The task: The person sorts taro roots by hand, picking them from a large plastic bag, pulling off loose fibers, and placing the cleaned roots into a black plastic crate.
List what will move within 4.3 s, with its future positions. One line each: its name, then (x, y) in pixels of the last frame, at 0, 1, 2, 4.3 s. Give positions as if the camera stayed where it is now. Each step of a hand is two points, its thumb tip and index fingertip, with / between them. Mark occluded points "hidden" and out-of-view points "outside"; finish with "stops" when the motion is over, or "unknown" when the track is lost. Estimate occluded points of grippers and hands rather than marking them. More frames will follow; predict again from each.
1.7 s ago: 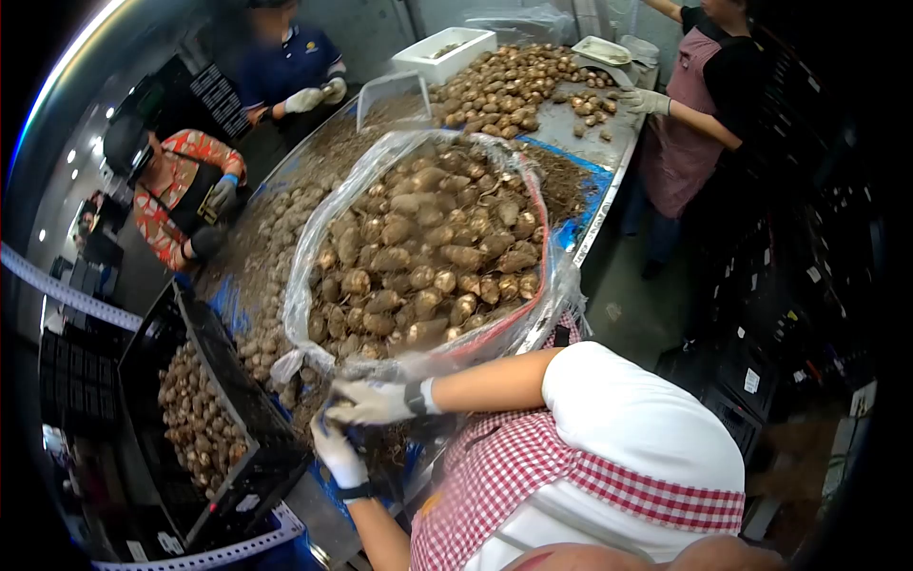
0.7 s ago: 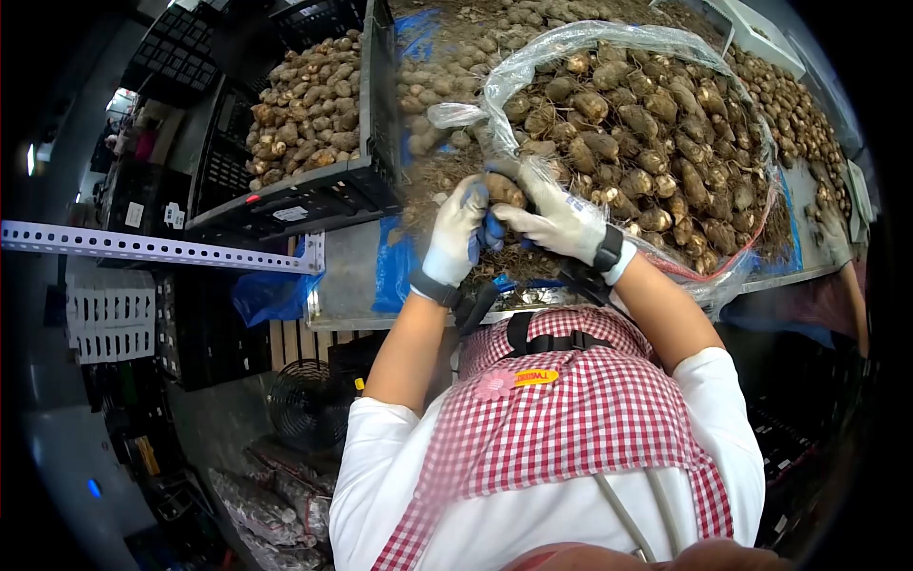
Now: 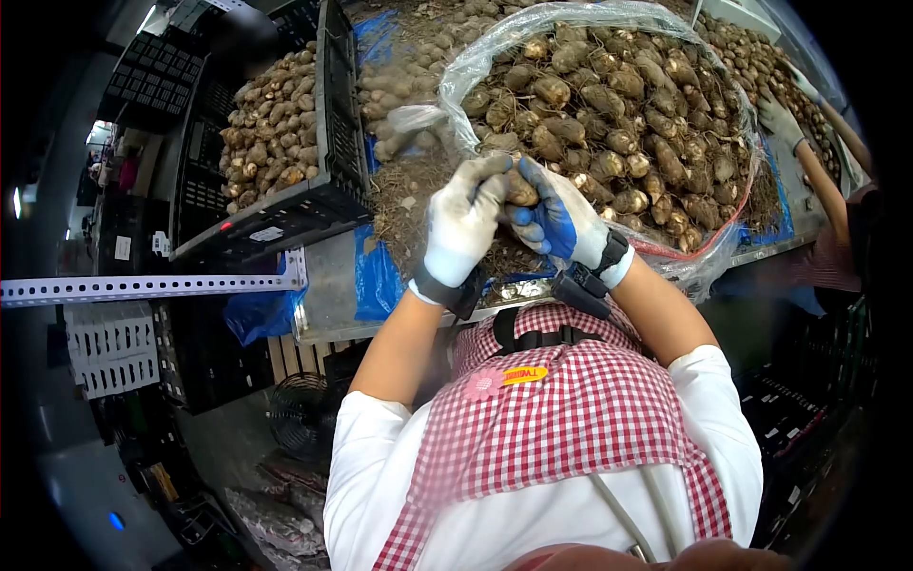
elongated brown taro root: hidden hidden (445, 206) (424, 214)
left hand: (504, 181)/(503, 166) (495, 179)/(493, 175) (425, 194)/(423, 191) (403, 219)/(428, 216)
right hand: (532, 152)/(508, 187) (750, 102)/(744, 88) (453, 181)/(453, 194) (458, 220)/(453, 205)

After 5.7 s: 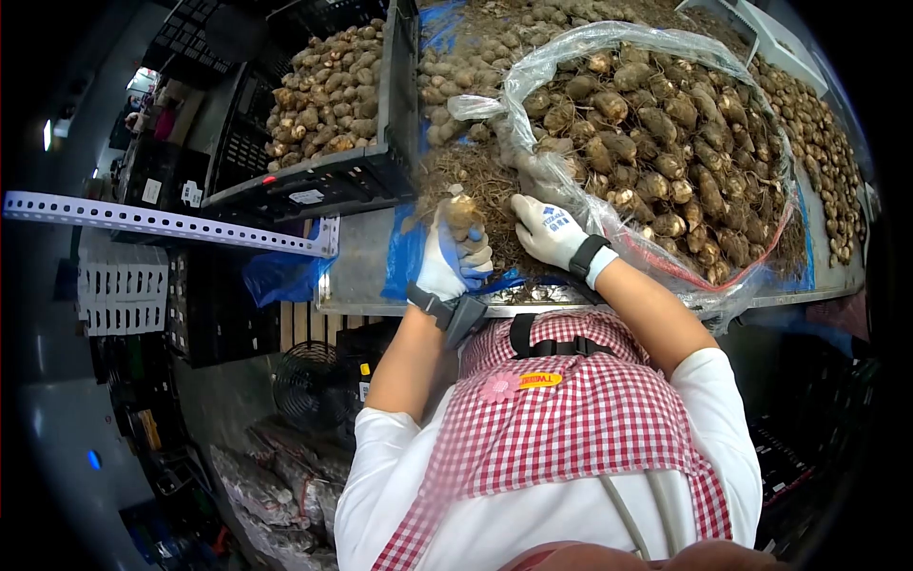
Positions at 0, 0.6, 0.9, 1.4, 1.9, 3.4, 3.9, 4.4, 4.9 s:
elongated brown taro root: (461, 214) (456, 213) (483, 202) (489, 202) (478, 201) (476, 208) (479, 212) (480, 204) (488, 210)
left hand: (440, 198)/(474, 231) (444, 200)/(469, 229) (460, 186)/(474, 208) (470, 180)/(469, 184) (471, 194)/(474, 190) (451, 194)/(484, 213) (453, 188)/(493, 199) (451, 185)/(507, 192) (460, 180)/(502, 218)
right hand: (505, 223)/(513, 206) (504, 225)/(507, 201) (492, 205)/(483, 196) (494, 227)/(495, 182) (488, 195)/(497, 193) (477, 213)/(491, 192) (499, 206)/(506, 205) (491, 213)/(498, 211) (503, 209)/(505, 181)

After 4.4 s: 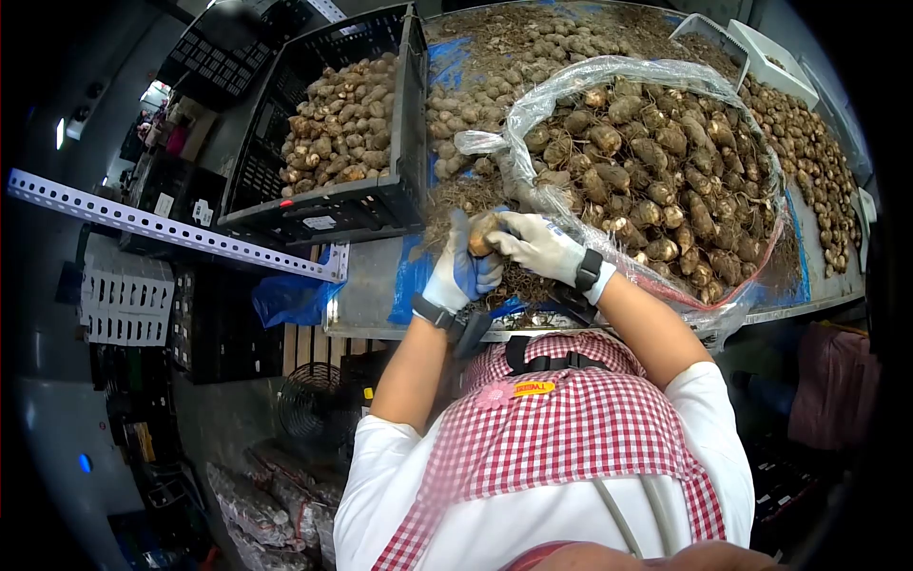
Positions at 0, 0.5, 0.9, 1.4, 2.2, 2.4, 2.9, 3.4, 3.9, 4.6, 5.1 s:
elongated brown taro root: (484, 233) (491, 238) (514, 217) (561, 200) hidden hidden hidden hidden hidden hidden hidden
brown taro root with pale tip: hidden hidden hidden hidden hidden hidden (523, 197) (482, 227) (476, 238) (480, 216) (471, 228)
left hand: (457, 214)/(508, 221) (465, 210)/(504, 245) (500, 219)/(523, 223) (516, 223)/(510, 220) (545, 179)/(548, 195) (532, 192)/(538, 204) (511, 205)/(524, 188) (473, 221)/(469, 222) (469, 222)/(488, 238) (491, 230)/(479, 206) (459, 216)/(479, 228)
right hand: (493, 241)/(500, 239) (505, 237)/(507, 211) (525, 226)/(532, 214) (587, 199)/(580, 208) (746, 116)/(739, 111) (693, 131)/(699, 110) (529, 221)/(539, 189) (490, 210)/(492, 224) (498, 222)/(496, 207) (501, 202)/(489, 217) (471, 222)/(484, 219)

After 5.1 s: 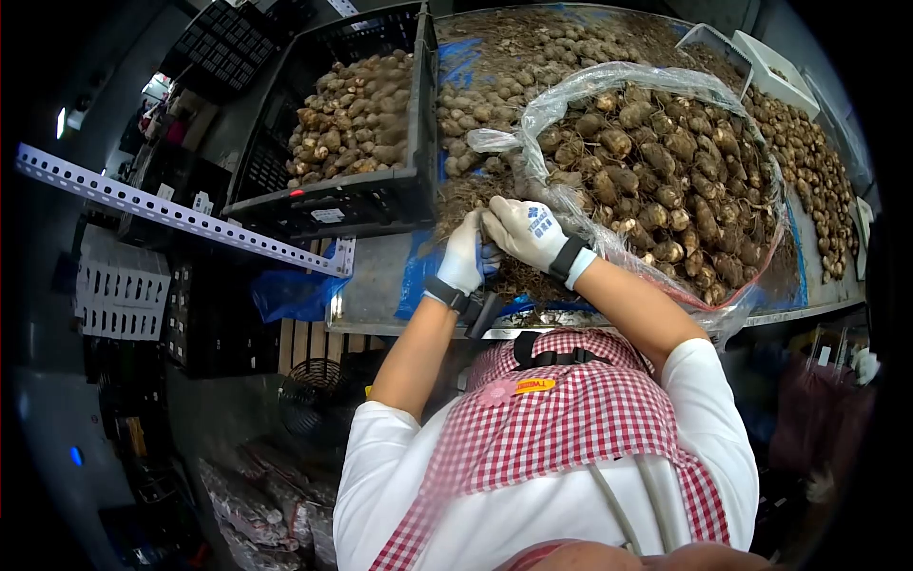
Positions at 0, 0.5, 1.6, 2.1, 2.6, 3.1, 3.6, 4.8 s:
brown taro root with pale tip: (486, 224) hidden (468, 235) (493, 219) (501, 227) (489, 224) (501, 238) (488, 237)
left hand: (473, 213)/(492, 225) (485, 195)/(496, 215) (457, 217)/(482, 239) (480, 226)/(489, 213) (492, 243)/(493, 212) (496, 238)/(481, 209) (502, 247)/(497, 220) (468, 243)/(493, 224)
right hand: (488, 217)/(501, 215) (498, 197)/(504, 197) (508, 244)/(519, 238) (501, 231)/(502, 238) (512, 240)/(521, 236) (523, 201)/(526, 209) (517, 234)/(528, 239) (526, 239)/(536, 239)

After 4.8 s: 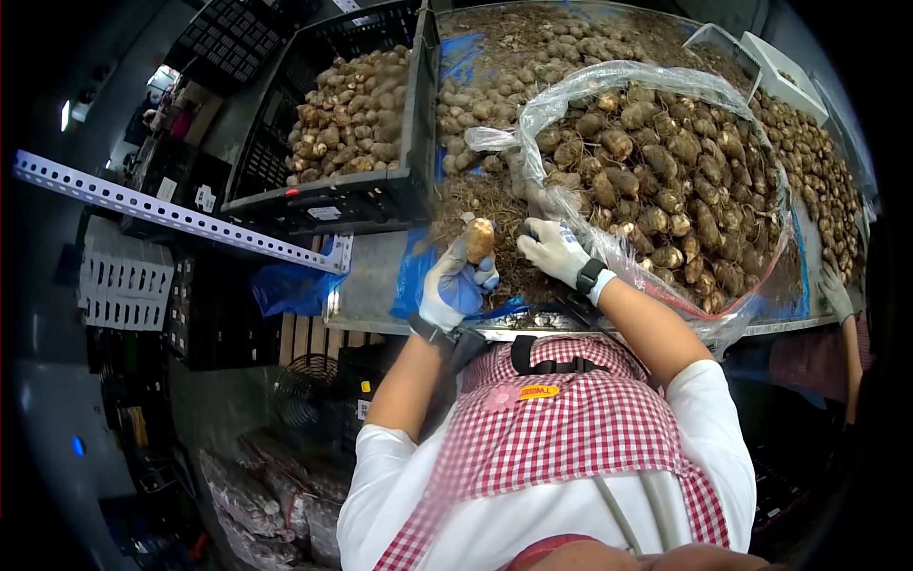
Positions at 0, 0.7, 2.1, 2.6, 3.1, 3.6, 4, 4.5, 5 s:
brown taro root with pale tip: (479, 240) (496, 236) (504, 235) (494, 229) (497, 244) (494, 252) (498, 244) stops
left hand: (459, 246)/(486, 226) (478, 241)/(496, 225) (481, 228)/(513, 237) (466, 225)/(495, 208) (473, 227)/(500, 223) (475, 235)/(501, 224) (480, 241)/(494, 219) (506, 246)/(511, 233) (498, 240)/(502, 212)
right hand: (521, 241)/(531, 241) (508, 243)/(512, 233) (507, 242)/(512, 225) (529, 227)/(526, 217) (519, 230)/(522, 240) (537, 199)/(533, 206) (513, 224)/(520, 236) (511, 230)/(517, 227) (515, 246)/(518, 252)

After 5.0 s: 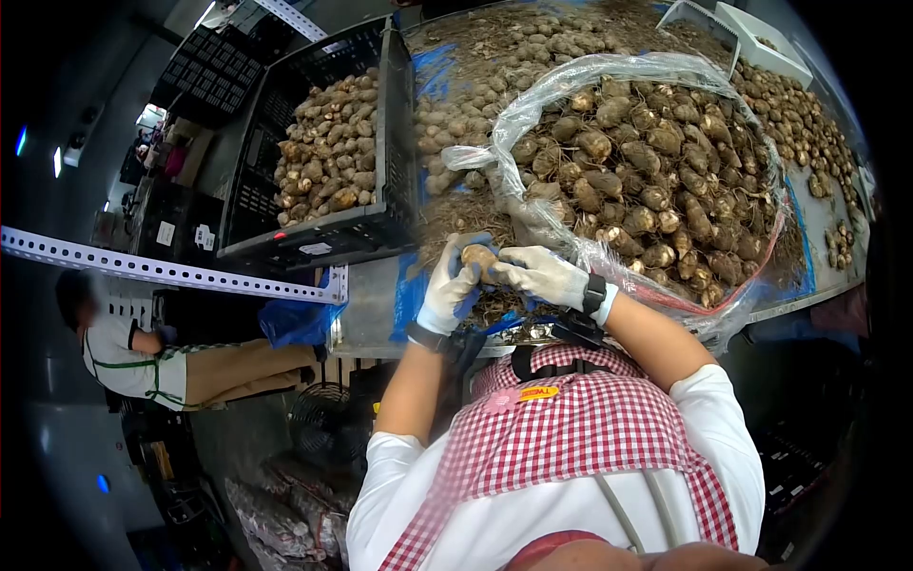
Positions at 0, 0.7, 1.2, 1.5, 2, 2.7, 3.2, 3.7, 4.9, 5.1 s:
brown taro root with pale tip: (481, 263) (681, 210) hidden hidden hidden hidden hidden hidden hidden hidden
hairy taro root with pale tip: hidden hidden hidden hidden hidden (474, 257) (478, 253) (459, 244) (457, 252) (461, 252)
left hand: (477, 266)/(480, 235) (537, 202)/(528, 180) (565, 100)/(569, 89) (630, 107)/(615, 82) (536, 171)/(549, 170) (454, 236)/(477, 251) (457, 251)/(477, 244) (435, 262)/(453, 245) (432, 253)/(471, 237) (437, 250)/(477, 246)
right hand: (494, 270)/(501, 273) (698, 190)/(675, 200) (745, 108)/(730, 106) (668, 146)/(668, 153) (543, 192)/(556, 183) (477, 227)/(481, 222) (485, 235)/(481, 218) (488, 240)/(487, 229) (479, 260)/(491, 255) (471, 269)/(478, 266)

